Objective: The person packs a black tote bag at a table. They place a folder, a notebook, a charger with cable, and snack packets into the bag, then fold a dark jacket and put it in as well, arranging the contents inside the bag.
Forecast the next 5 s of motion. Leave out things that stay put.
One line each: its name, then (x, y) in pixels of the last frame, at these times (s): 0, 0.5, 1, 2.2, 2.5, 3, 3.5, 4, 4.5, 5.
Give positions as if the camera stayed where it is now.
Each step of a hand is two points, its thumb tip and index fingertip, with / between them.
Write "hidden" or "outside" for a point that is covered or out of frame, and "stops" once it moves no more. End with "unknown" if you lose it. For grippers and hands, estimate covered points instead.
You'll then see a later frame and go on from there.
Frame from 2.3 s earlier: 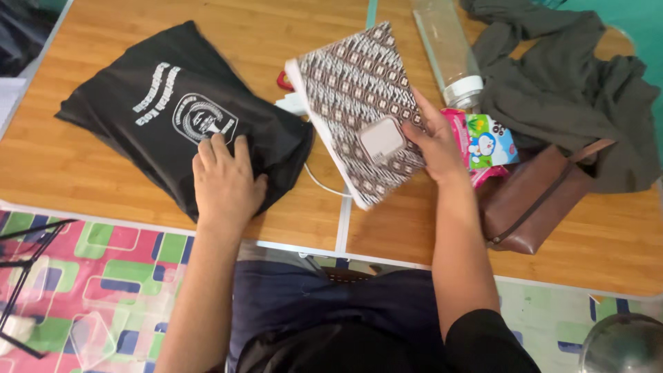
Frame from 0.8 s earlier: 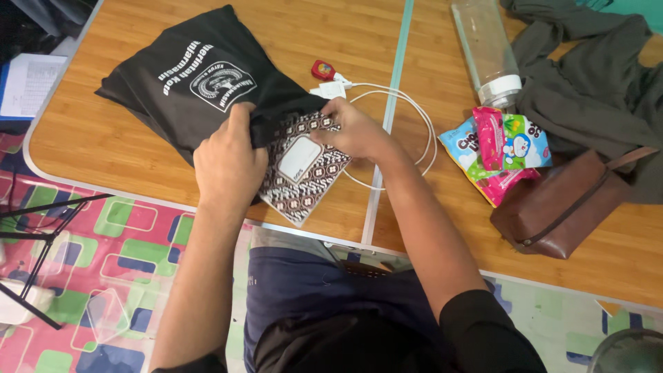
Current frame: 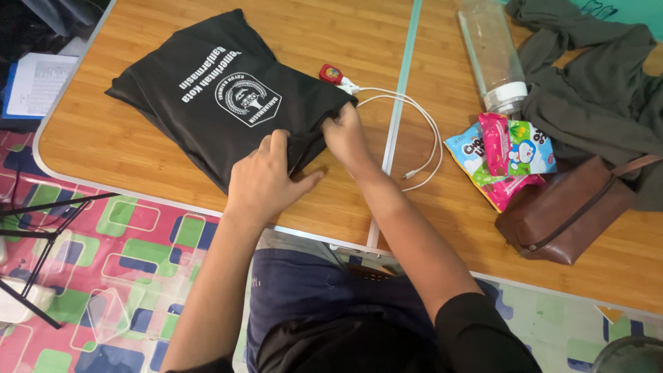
black tote bag: (226, 98) (225, 97) (222, 101) (215, 106) (216, 103) (216, 102) (217, 102) (234, 99) (279, 91) (279, 91)
white charger with cable: (347, 89) (347, 89) (347, 89) (347, 89) (347, 89) (347, 89) (347, 89) (347, 89) (348, 95) (362, 96)
left hand: (317, 177)/(282, 143) (275, 168)/(263, 141) (263, 167)/(250, 155) (242, 155)/(227, 135) (234, 146)/(219, 123) (242, 147)/(231, 124) (250, 147)/(237, 129) (343, 170)/(327, 107) (341, 103)/(337, 72) (367, 111)/(351, 82)
right hand: (321, 116)/(318, 99) (309, 145)/(314, 137) (301, 130)/(301, 133) (266, 142)/(267, 146) (251, 145)/(251, 138) (249, 161)/(248, 140) (266, 164)/(261, 143) (392, 136)/(403, 108) (441, 120)/(431, 110) (455, 113)/(452, 103)

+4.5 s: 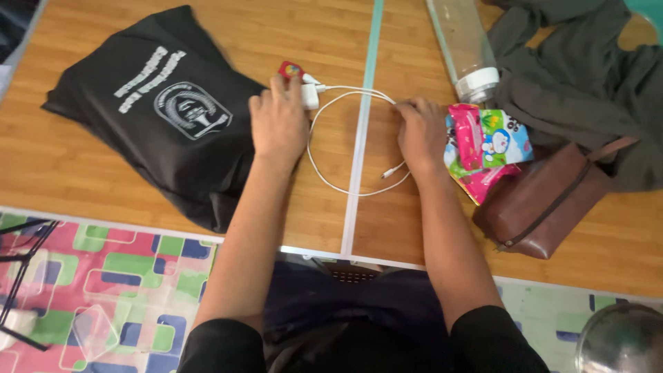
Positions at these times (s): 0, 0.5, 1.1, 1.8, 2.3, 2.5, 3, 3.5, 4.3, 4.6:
white charger with cable: (309, 96) (322, 97) (294, 75) (391, 104) (382, 151) (398, 135) (459, 89) (452, 84) (401, 117) (406, 144)
left hand: (300, 107)/(292, 74) (328, 112)/(308, 84) (310, 90)/(279, 64) (367, 147)/(366, 104) (379, 101)/(376, 83) (384, 96)/(378, 86) (406, 128)/(406, 110) (393, 124)/(401, 109) (371, 94)/(387, 82) (404, 56)/(388, 35)
right hand: (407, 115)/(396, 106) (419, 108)/(415, 99) (356, 145)/(362, 110) (388, 111)/(393, 87) (388, 159)/(376, 127) (402, 146)/(400, 108) (463, 100)/(478, 68) (436, 90)/(469, 63) (393, 125)/(394, 99) (411, 145)/(388, 119)

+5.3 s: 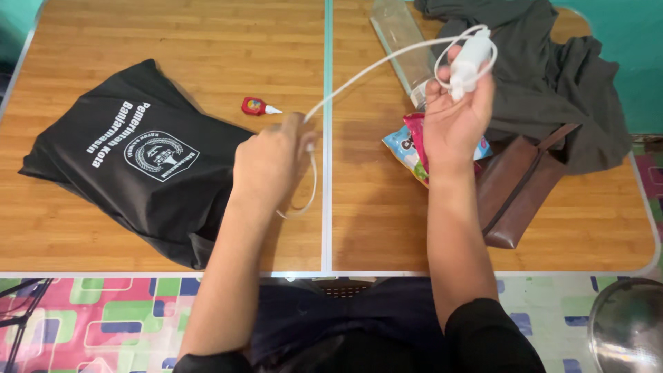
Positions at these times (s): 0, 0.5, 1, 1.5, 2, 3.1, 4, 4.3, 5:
white charger with cable: (471, 60) (386, 107) (368, 111) (371, 118) (339, 152) (418, 110) (371, 129) (357, 127) (357, 127)
left hand: (309, 140)/(294, 129) (302, 142)/(294, 136) (321, 167)/(316, 160) (306, 115)/(297, 113) (311, 98)/(301, 91) (336, 150)/(339, 136) (364, 176)/(363, 168) (358, 156)/(345, 146) (359, 156)/(343, 149)
right hand: (489, 68)/(474, 50) (387, 108)/(394, 86) (367, 112)/(380, 90) (374, 112)/(376, 97) (342, 146)/(332, 129) (455, 101)/(418, 88) (371, 118)/(376, 111) (374, 117)/(364, 111) (378, 116)/(365, 112)

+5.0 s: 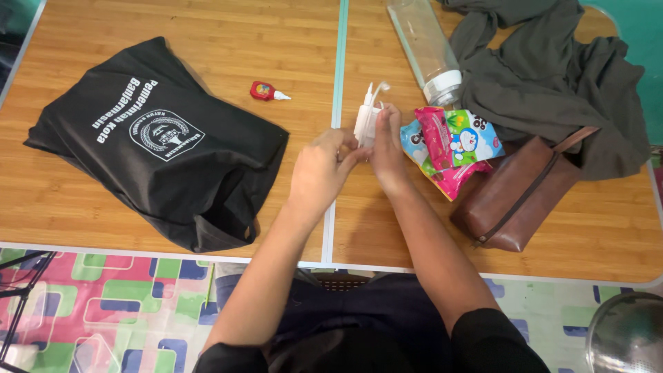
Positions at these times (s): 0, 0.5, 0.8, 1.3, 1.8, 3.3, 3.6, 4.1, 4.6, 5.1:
black tote bag: (159, 143) (159, 143) (159, 143) (159, 143) (159, 143) (159, 143) (140, 149) (117, 155) (132, 144) (129, 153)
white charger with cable: (367, 123) (366, 122) (355, 133) (362, 139) (386, 123) (315, 166) (242, 206) (232, 150) (210, 153) hidden
left hand: (368, 153)/(352, 146) (375, 152)/(359, 150) (370, 144)/(350, 134) (372, 152)/(349, 93) (362, 142)/(369, 123) (220, 197)/(163, 162) (172, 189)/(158, 192) (172, 184)/(131, 179) (154, 177)/(134, 162) (182, 169)/(168, 132)
right hand: (389, 113)/(376, 108) (389, 113)/(372, 106) (378, 119)/(358, 112) (378, 131)/(366, 118) (409, 114)/(396, 101) (312, 185)/(301, 141) (247, 230)/(224, 185) (229, 163)/(241, 147) (201, 169)/(207, 151) (215, 180)/(220, 170)

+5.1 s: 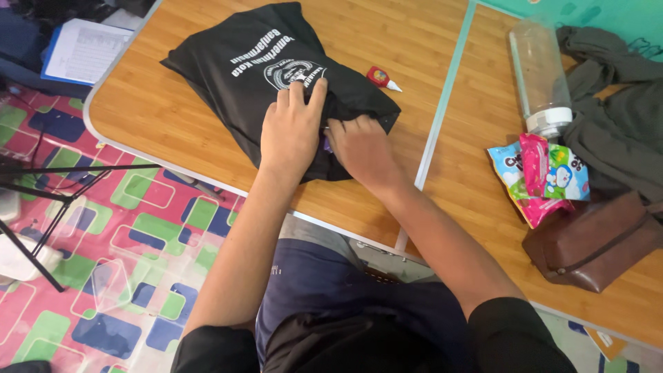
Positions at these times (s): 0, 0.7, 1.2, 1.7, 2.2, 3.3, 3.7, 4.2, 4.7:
black tote bag: (280, 85) (284, 86) (288, 83) (283, 87) (275, 86) (279, 96) (273, 105) (272, 113) (385, 58)
small red glue bottle: (379, 77) (379, 77) (379, 77) (387, 78) (319, 158) hidden hidden hidden hidden
left hand: (311, 115)/(319, 77) (312, 110)/(316, 75) (318, 97)/(321, 91) (321, 137)/(317, 110) (281, 131)/(274, 114) (303, 163)/(293, 126) (281, 225)/(240, 160) (271, 180)/(275, 171) (280, 93)/(284, 74)
right hand: (328, 136)/(335, 129) (340, 142)/(336, 129) (398, 85)/(411, 61) (401, 83)/(402, 73) (336, 151)/(328, 142) (320, 156)/(325, 151) (391, 136)/(378, 102) (368, 131)/(359, 120) (473, 54)/(470, 37)

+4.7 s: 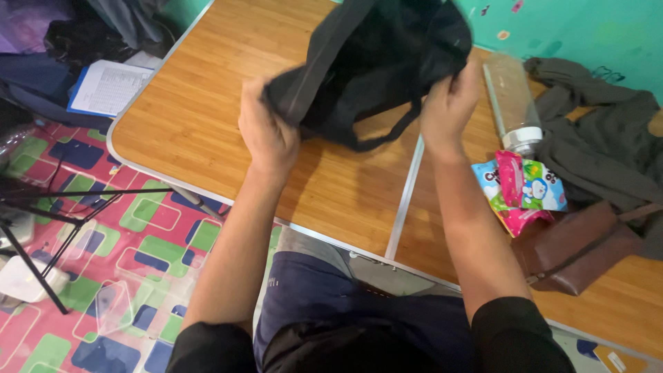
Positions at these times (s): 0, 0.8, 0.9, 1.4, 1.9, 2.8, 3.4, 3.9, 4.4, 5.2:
black tote bag: (368, 64) (376, 69) (377, 70) (379, 69) (383, 42) (357, 124) (371, 127) (382, 124) stops
bunch of blue and pink snack packets: (518, 189) (518, 189) (518, 189) (518, 189) (518, 189) (518, 189) (518, 189) (518, 189) (528, 178) (523, 180)
brown leather pouch: (573, 249) (573, 249) (573, 249) (573, 249) (573, 249) (573, 249) (573, 249) (645, 283) (633, 272) outside
left hand: (278, 94)/(281, 76) (357, 72)/(313, 32) (357, 75)/(315, 35) (357, 66)/(317, 25) (348, 67)/(313, 41) (309, 166)/(321, 151) (398, 173)/(402, 151) (516, 207)/(518, 195) (521, 224)/(535, 195) (519, 188)/(547, 174)
right hand: (446, 63)/(442, 50) (462, 9)/outside (454, 27)/(474, 8) (455, 28)/(473, 4) (438, 56)/(465, 33) (413, 173)/(411, 161) (478, 196)/(489, 177) (592, 226)/(649, 212) (602, 245)/(644, 236) (538, 207)/(568, 164)

